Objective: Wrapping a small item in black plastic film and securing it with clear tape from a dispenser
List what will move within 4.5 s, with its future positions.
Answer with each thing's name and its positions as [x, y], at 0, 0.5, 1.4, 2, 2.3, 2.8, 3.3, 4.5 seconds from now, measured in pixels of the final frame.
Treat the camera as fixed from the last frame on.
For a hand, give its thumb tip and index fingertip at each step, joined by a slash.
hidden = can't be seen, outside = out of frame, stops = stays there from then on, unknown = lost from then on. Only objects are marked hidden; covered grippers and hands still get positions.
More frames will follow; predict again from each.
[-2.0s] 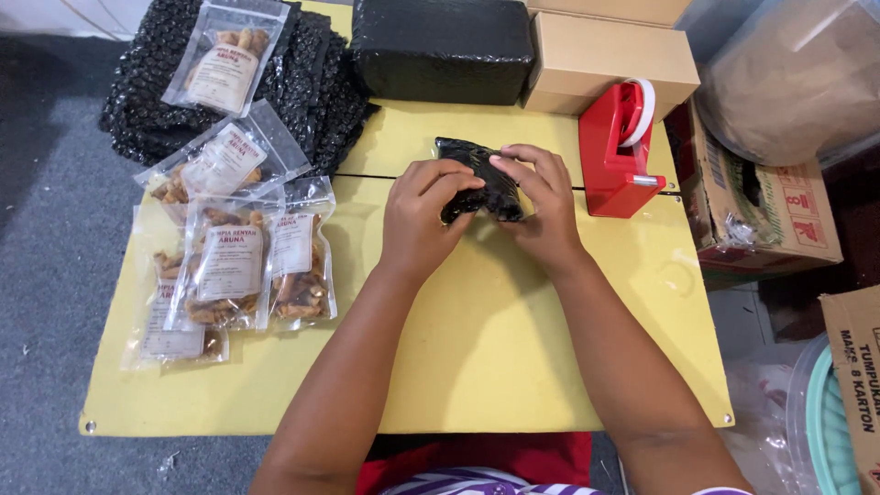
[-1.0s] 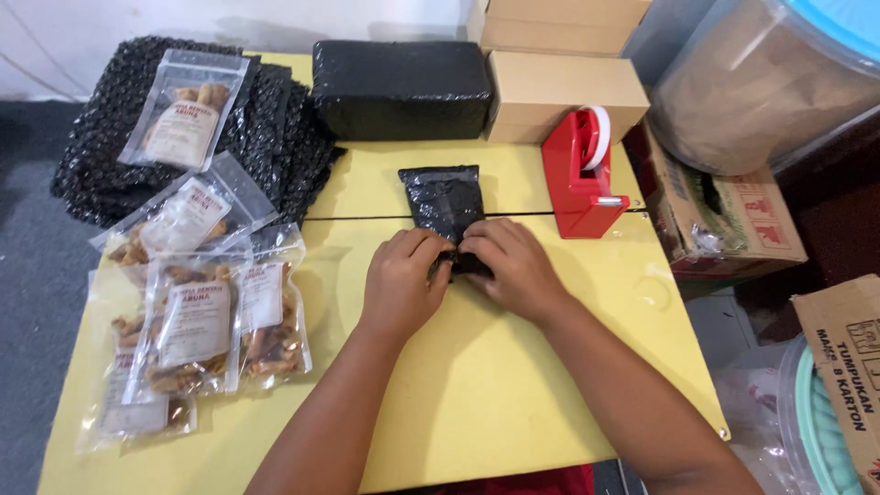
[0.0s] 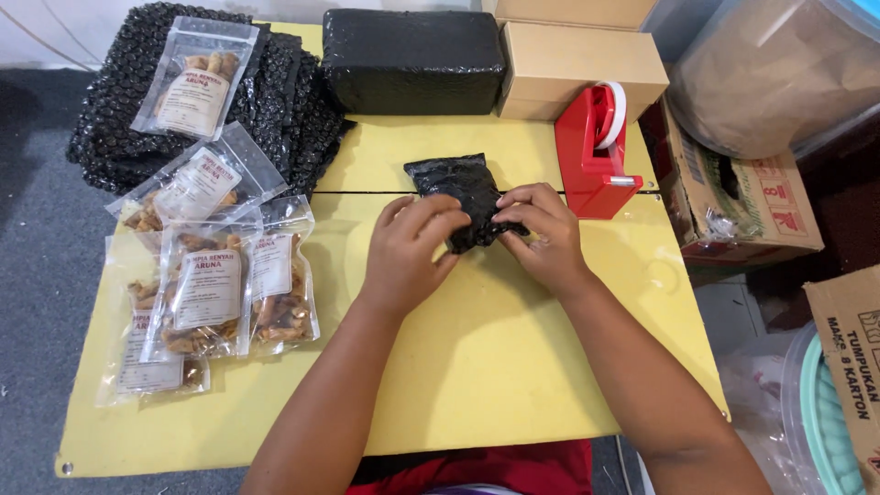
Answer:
left hand: [458, 243]/[466, 220] [462, 232]/[462, 226] [453, 258]/[455, 249] [456, 270]/[456, 235] [455, 259]/[449, 247] [438, 242]/[439, 235] [461, 248]/[457, 238] [448, 234]/[448, 231]
right hand: [492, 222]/[496, 221] [490, 229]/[492, 227] [479, 252]/[472, 241] [472, 249]/[477, 243] [470, 242]/[476, 239] [477, 265]/[478, 232] [481, 256]/[479, 236] [483, 235]/[487, 213]

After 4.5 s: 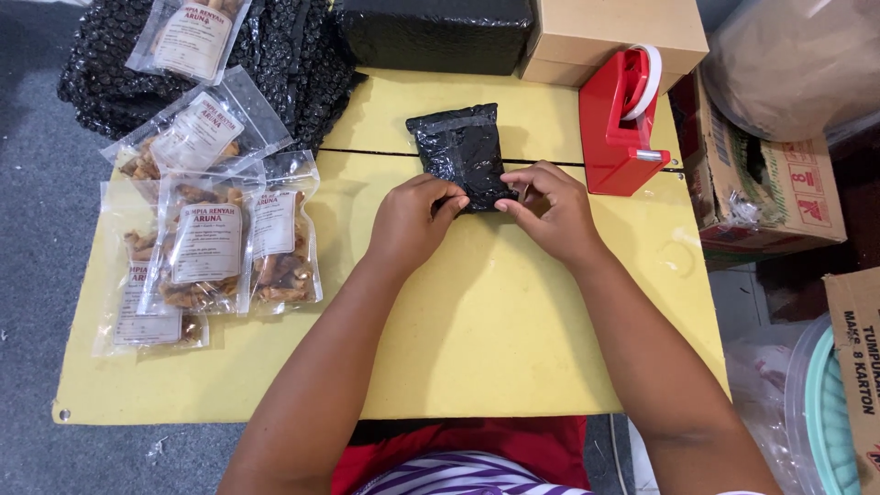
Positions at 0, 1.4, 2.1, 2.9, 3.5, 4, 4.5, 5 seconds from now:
left hand: [460, 200]/[461, 196] [456, 224]/[455, 211] [467, 211]/[467, 194] [481, 217]/[474, 212] [465, 215]/[462, 209] [456, 214]/[456, 206] stops
right hand: [497, 203]/[504, 179] [499, 207]/[502, 197] [497, 209]/[498, 191] [483, 213]/[489, 209] [489, 224]/[492, 201] [499, 203]/[502, 206] [498, 214]/[503, 201] [479, 209]/[482, 204]

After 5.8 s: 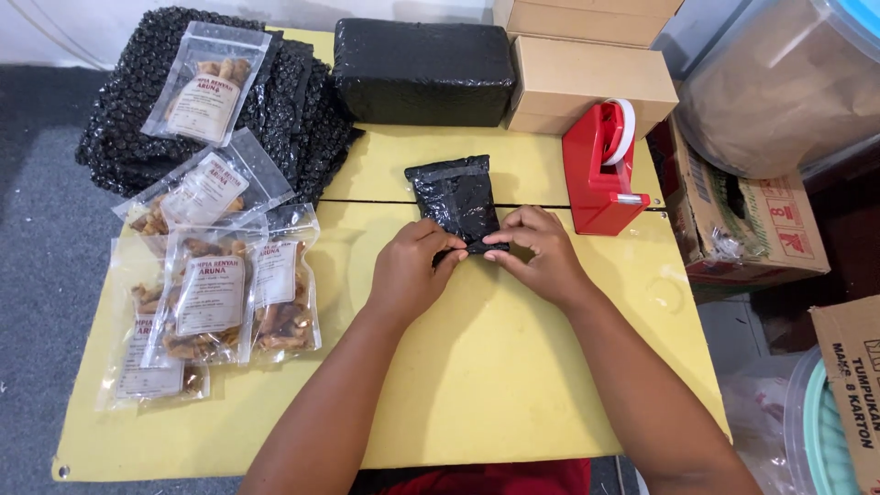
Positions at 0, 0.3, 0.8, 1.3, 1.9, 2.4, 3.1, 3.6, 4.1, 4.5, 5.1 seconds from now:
strip of clear tape: hidden hidden hidden hidden hidden hidden hidden hidden [629, 173] [641, 194] [641, 230]
left hand: [459, 255]/[459, 249] [457, 256]/[459, 247] [452, 243]/[439, 237] [453, 244]/[445, 245] [453, 246]/[442, 243] [457, 259]/[450, 250] [443, 253]/[439, 243] [445, 237]/[442, 216] [606, 273]/[610, 236] [621, 215]/[624, 220] [618, 212]/[623, 214]
right hand: [485, 252]/[486, 241] [488, 249]/[489, 244] [493, 246]/[498, 233] [493, 246]/[498, 243] [475, 250]/[478, 247] [480, 251]/[480, 241] [505, 232]/[498, 225] [583, 191]/[571, 192] [629, 178]/[625, 175] [650, 203]/[644, 204] [652, 269]/[643, 269]

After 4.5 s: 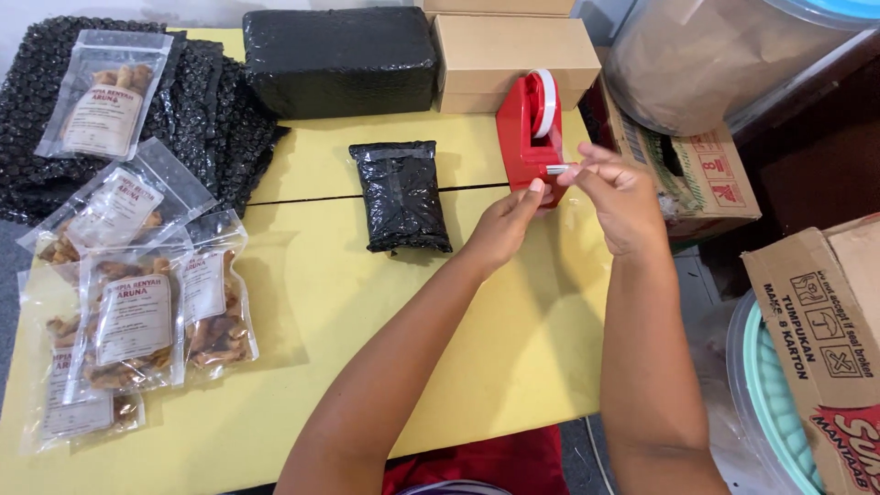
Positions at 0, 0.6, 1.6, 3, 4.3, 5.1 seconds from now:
strip of clear tape: [562, 161] [564, 196] [560, 234] [405, 160] [419, 167] [412, 183]
left hand: [546, 184]/[554, 189] [544, 181]/[553, 184] [567, 200]/[568, 207] [397, 182]/[407, 177] [403, 163]/[417, 155] [405, 164]/[427, 173]
right hand: [571, 169]/[567, 171] [578, 233]/[570, 235] [567, 251]/[561, 257] [418, 158]/[417, 137] [422, 171]/[425, 162] [409, 186]/[409, 181]

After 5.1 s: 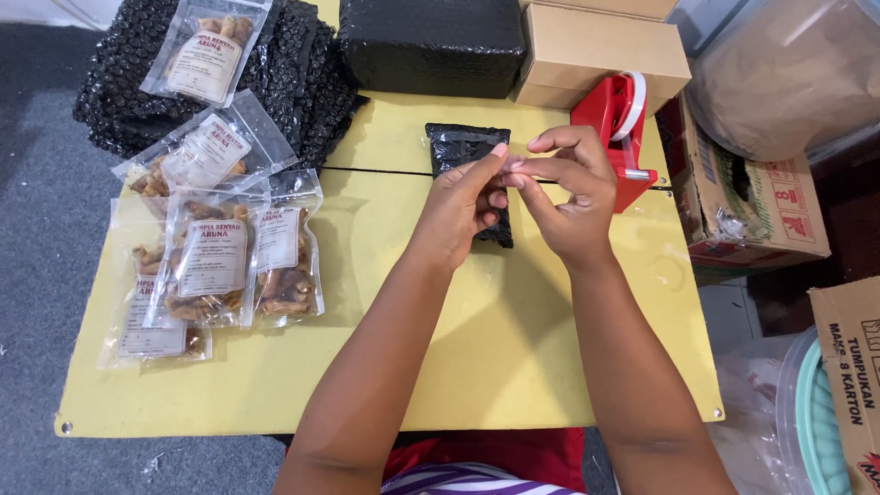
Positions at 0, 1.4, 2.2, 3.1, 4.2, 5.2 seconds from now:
strip of clear tape: [510, 166] [519, 158] [546, 162] [531, 154] [447, 217] [398, 199]
left hand: [504, 147]/[519, 159] [511, 156]/[522, 144] [522, 166]/[535, 158] [499, 168]/[499, 164] [492, 188]/[486, 144] [453, 173]/[448, 139]
right hand: [511, 168]/[513, 164] [527, 158]/[523, 154] [565, 154]/[579, 116] [573, 137]/[573, 144] [484, 191]/[486, 190] [519, 170]/[519, 163]

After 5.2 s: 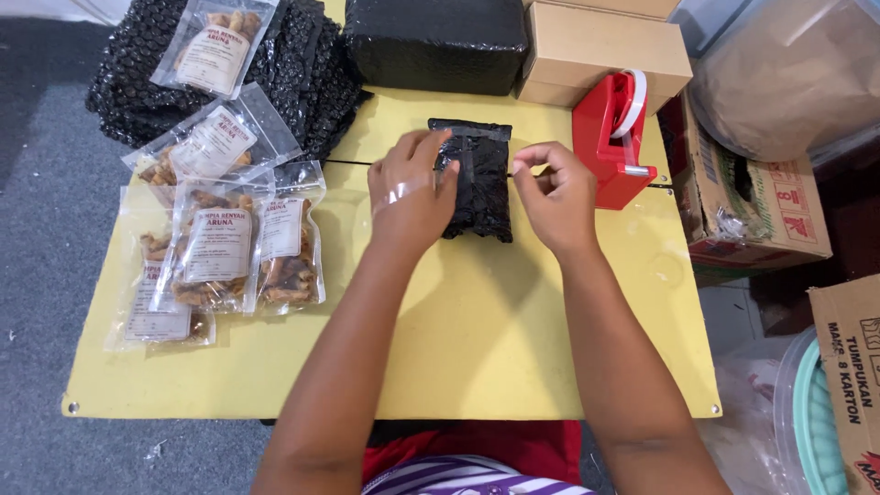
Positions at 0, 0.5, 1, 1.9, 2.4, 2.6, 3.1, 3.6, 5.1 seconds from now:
strip of clear tape: [400, 193] [401, 236] [402, 235] [393, 234] [400, 234] [404, 232] [399, 237] [394, 223] [393, 227]
left hand: [454, 168]/[449, 134] [464, 253]/[467, 205] [454, 230]/[460, 209] [459, 210]/[464, 187] [465, 219]/[461, 212] [469, 226]/[463, 213] [463, 227]/[462, 217] [454, 217]/[451, 212] [444, 207]/[442, 200]
right hand: [519, 165]/[519, 158] [480, 243]/[485, 211] [491, 243]/[491, 212] [492, 207]/[496, 202] [476, 221]/[478, 211] [478, 215]/[483, 212] [480, 221]/[481, 211] [490, 219]/[495, 215] [473, 221]/[471, 212]

